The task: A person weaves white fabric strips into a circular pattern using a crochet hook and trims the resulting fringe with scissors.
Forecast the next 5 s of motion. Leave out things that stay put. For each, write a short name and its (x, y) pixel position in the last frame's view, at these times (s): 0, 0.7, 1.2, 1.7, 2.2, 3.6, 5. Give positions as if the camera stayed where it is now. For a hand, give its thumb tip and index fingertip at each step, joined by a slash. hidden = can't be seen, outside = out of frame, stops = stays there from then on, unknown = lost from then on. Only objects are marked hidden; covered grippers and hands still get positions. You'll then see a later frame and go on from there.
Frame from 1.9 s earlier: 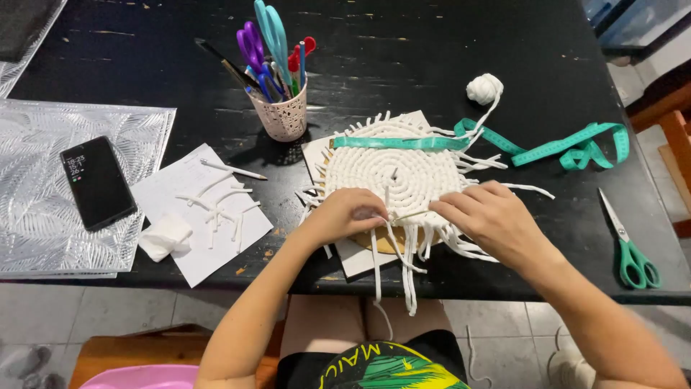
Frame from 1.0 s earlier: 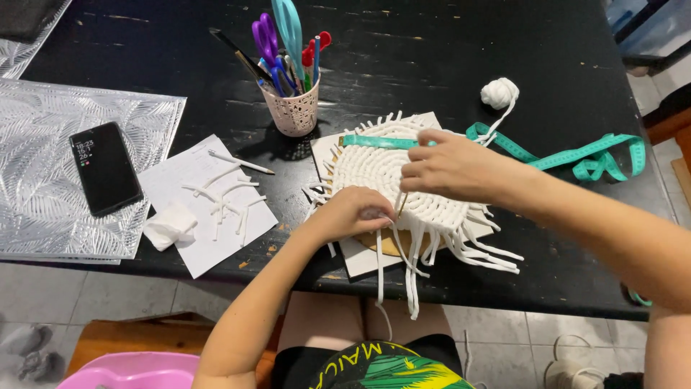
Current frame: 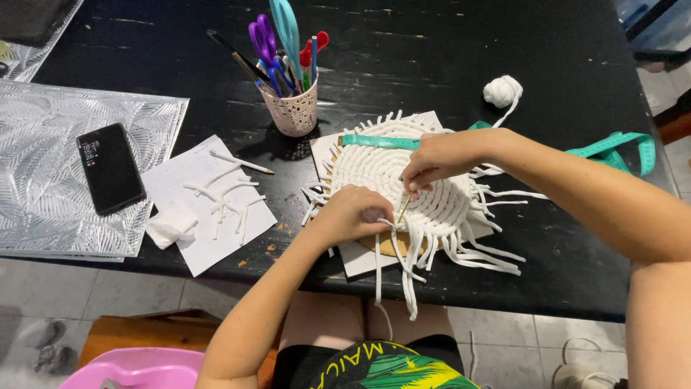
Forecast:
gold crochet hook: (407, 202) (412, 199) (417, 203) (426, 218) (431, 218) (426, 226) (398, 199)
left hand: (390, 230)/(390, 221) (389, 226)/(396, 210) (389, 228)/(393, 214) (392, 229)/(391, 220) (398, 219)/(391, 215) (403, 218)/(397, 204) (382, 221)/(388, 220)
right hand: (411, 192)/(420, 196) (425, 185)/(435, 187) (435, 195)/(442, 190) (442, 219)/(433, 221) (454, 219)/(447, 214) (442, 230)/(442, 225) (409, 169)/(420, 180)

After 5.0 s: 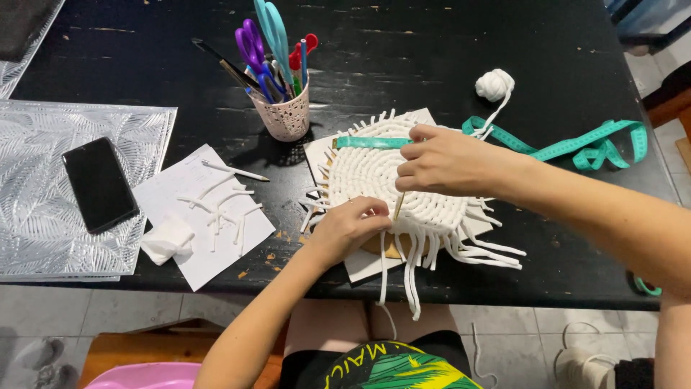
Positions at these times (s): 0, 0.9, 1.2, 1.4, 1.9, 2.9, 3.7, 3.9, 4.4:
gold crochet hook: (399, 202) (410, 203) (409, 204) (412, 200) (415, 200) (426, 205) (412, 221) stops
left hand: (383, 224)/(390, 223) (387, 228)/(391, 224) (389, 226)/(391, 217) (390, 223)/(390, 216) (393, 222)/(392, 213) (394, 223)/(391, 218) (395, 225)/(395, 207) (397, 221)/(389, 215) (400, 210)/(393, 200)
right hand: (409, 171)/(421, 182) (412, 193)/(420, 199) (412, 197)/(418, 204) (421, 191)/(430, 193) (425, 189)/(432, 186) (440, 203)/(433, 210) (404, 234)/(408, 221) stops

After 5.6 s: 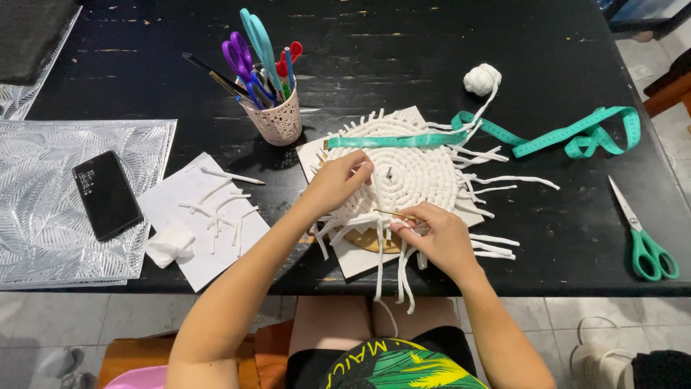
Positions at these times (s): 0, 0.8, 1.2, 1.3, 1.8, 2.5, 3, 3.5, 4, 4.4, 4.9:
gold crochet hook: (402, 215) (393, 200) (373, 227) (379, 271) (397, 265) (409, 242) (411, 243) (408, 235) stops
left hand: (372, 168)/(372, 175) (381, 229)/(379, 220) (380, 228)/(380, 217) (381, 227)/(380, 217) (385, 224)/(380, 216) (386, 216)/(367, 224) (386, 216)/(365, 225) (387, 216)/(370, 225) (382, 218)/(376, 216) stops
right hand: (394, 228)/(397, 216) (389, 221)/(389, 206) (386, 232)/(385, 221) (382, 236)/(381, 232) (389, 282)/(398, 248) (425, 259)/(414, 243) (430, 258)/(420, 245) (423, 255)/(415, 239) (412, 248)/(404, 240) stops

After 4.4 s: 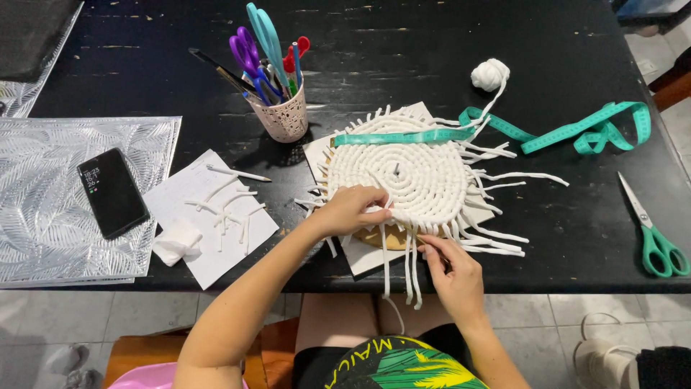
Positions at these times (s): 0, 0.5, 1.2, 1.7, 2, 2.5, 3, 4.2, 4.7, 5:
gold crochet hook: (416, 234) (413, 230) (417, 226) (416, 222) (415, 221) (418, 214) (419, 215) (406, 266) (598, 221) (616, 249)
left hand: (391, 216)/(383, 212) (390, 213)/(384, 209) (392, 214)/(386, 209) (398, 220)/(387, 219) (393, 218)/(388, 218) (391, 220)/(388, 218) (391, 220)/(388, 217) (395, 219)/(391, 209) (403, 220)/(410, 212) (406, 230)/(407, 207)
right hand: (427, 246)/(421, 239) (426, 242)/(419, 234) (441, 243)/(429, 231) (446, 230)/(435, 224) (448, 230)/(434, 224) (445, 204)/(439, 208) (445, 198)/(438, 202) (408, 234)/(408, 233) (612, 235)/(608, 222) (524, 237)/(522, 230)

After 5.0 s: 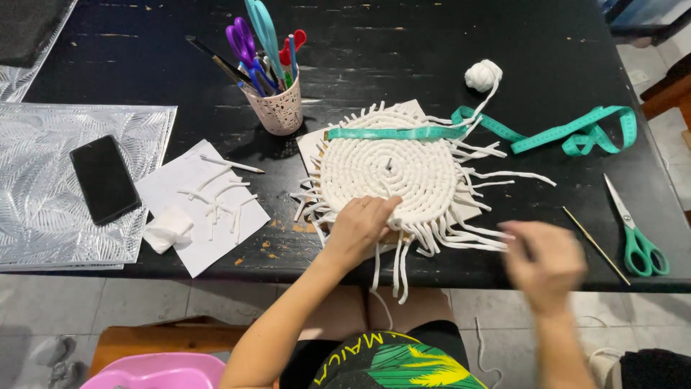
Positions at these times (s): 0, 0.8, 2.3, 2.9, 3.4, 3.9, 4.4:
left hand: (396, 224)/(397, 201) (396, 209)/(403, 195) (400, 271)/(373, 254) (404, 284)/(405, 268) (397, 286)/(397, 278) (386, 257)/(400, 247) (386, 250)/(380, 244)
right hand: (509, 233)/(508, 227) (416, 215)/(411, 208) (400, 228)/(395, 222) (404, 240)/(405, 227) (398, 257)/(395, 254) (415, 243)/(407, 228) (392, 254)/(389, 247)

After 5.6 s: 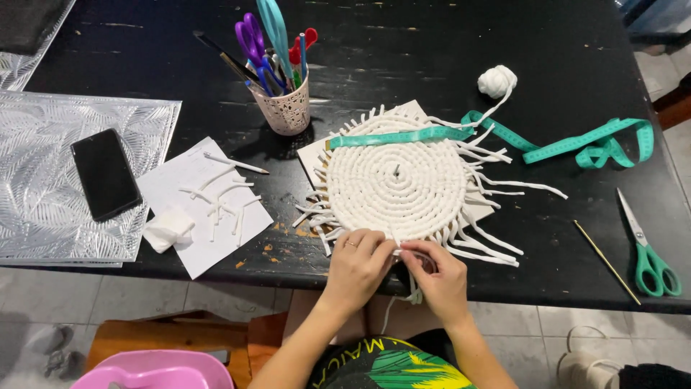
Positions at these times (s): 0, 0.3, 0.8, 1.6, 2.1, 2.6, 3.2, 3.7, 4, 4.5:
left hand: (396, 245)/(391, 246) (386, 249)/(381, 250) (392, 260)/(387, 256) (383, 244)/(385, 246) (374, 254)/(376, 256) (374, 269)/(370, 276) (390, 228)/(391, 226) (393, 239)/(392, 237) (389, 239)/(390, 237) (393, 249)/(388, 248)
right hand: (403, 254)/(404, 248) (399, 258)/(399, 251) (401, 257)/(401, 252) (403, 255)/(402, 241) (396, 244)/(400, 242) (395, 242)/(402, 243) (404, 246)/(410, 241) (404, 242)/(412, 233) (394, 248)/(394, 241) (397, 251)/(400, 248)

